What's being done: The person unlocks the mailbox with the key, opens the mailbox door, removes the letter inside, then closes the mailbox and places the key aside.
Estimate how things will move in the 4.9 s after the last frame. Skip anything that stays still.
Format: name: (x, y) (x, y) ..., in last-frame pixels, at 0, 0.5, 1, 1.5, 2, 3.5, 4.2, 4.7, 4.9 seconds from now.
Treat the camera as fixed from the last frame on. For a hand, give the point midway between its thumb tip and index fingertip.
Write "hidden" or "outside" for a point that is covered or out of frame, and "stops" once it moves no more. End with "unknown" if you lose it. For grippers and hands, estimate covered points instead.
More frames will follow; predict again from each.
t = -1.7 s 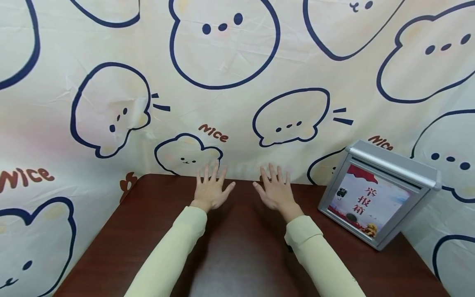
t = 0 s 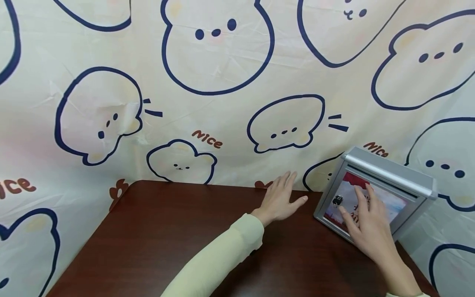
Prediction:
silver mailbox with hinged door: (374, 200) (374, 200) (374, 200) (374, 200) (374, 203) (377, 198) (360, 185) (330, 173) (317, 171)
small black-headed key: (337, 200) (337, 200) (337, 200) (337, 200) (337, 200) (341, 198) (323, 189) (297, 182) (284, 179)
left hand: (297, 184) (312, 181) (324, 176) (334, 177) (339, 174) (337, 173) (317, 163) (289, 155) (278, 154)
right hand: (344, 196) (380, 202) (406, 208) (418, 213) (409, 213) (394, 206) (375, 191) (346, 177) (333, 174)

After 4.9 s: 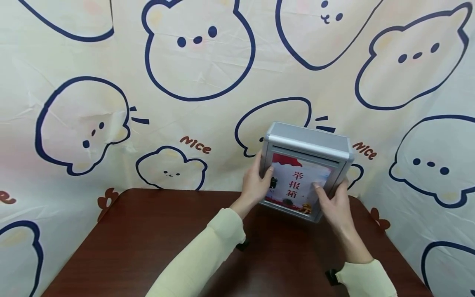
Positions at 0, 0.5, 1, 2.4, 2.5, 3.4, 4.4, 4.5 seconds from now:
silver mailbox with hinged door: (304, 172) (275, 167) (249, 164) (229, 175) stops
small black-headed key: (272, 182) (247, 181) (225, 181) (208, 191) stops
left hand: (265, 157) (238, 156) (213, 156) (195, 168) (195, 168) (194, 170) (193, 173) (192, 173)
right hand: (320, 176) (292, 169) (268, 164) (246, 170) (246, 170) (245, 173) (249, 175) (250, 175)

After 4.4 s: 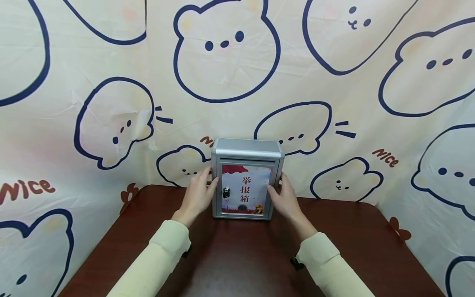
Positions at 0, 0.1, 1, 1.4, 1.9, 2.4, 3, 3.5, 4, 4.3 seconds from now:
left hand: (212, 172) (211, 172) (219, 140) stops
right hand: (267, 177) (267, 177) (267, 179) (268, 178) (267, 179) (268, 181) (267, 190) (240, 198) (219, 198) (222, 200)

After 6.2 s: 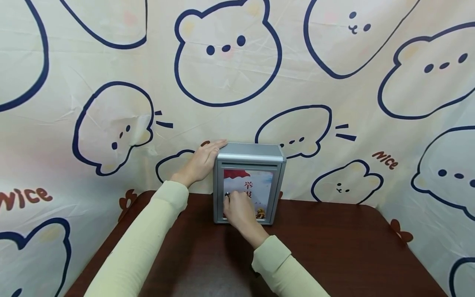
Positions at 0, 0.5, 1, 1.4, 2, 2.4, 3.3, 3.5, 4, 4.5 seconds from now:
small black-headed key: (227, 196) (228, 197) (228, 199) (229, 203) (230, 207) (233, 211) (236, 217) (237, 219) (242, 222) (244, 224)
right hand: (222, 203) (223, 204) (223, 208) (225, 212) (226, 217) (230, 221) (236, 228) (237, 229) (240, 231) (243, 233)

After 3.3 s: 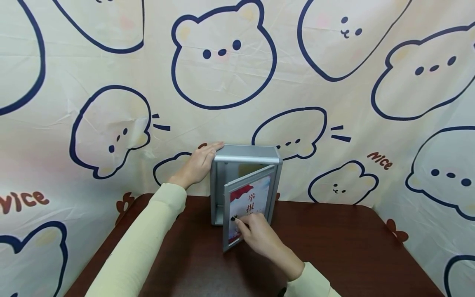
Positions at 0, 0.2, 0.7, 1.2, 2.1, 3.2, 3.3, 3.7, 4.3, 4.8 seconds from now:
small black-headed key: (234, 219) (235, 220) (239, 223) (242, 226) (246, 229) (255, 233) (255, 233) (259, 234) (267, 236) (272, 236)
right hand: (234, 229) (234, 231) (237, 232) (240, 235) (244, 237) (253, 240) (254, 240) (257, 240) (264, 240) (268, 240)

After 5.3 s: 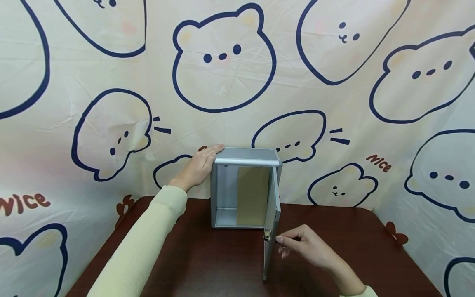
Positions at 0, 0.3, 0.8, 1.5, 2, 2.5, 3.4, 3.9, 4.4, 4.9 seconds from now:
right hand: (272, 242) (275, 242) (275, 241) (282, 234) (280, 239) (271, 235) (275, 232) stops

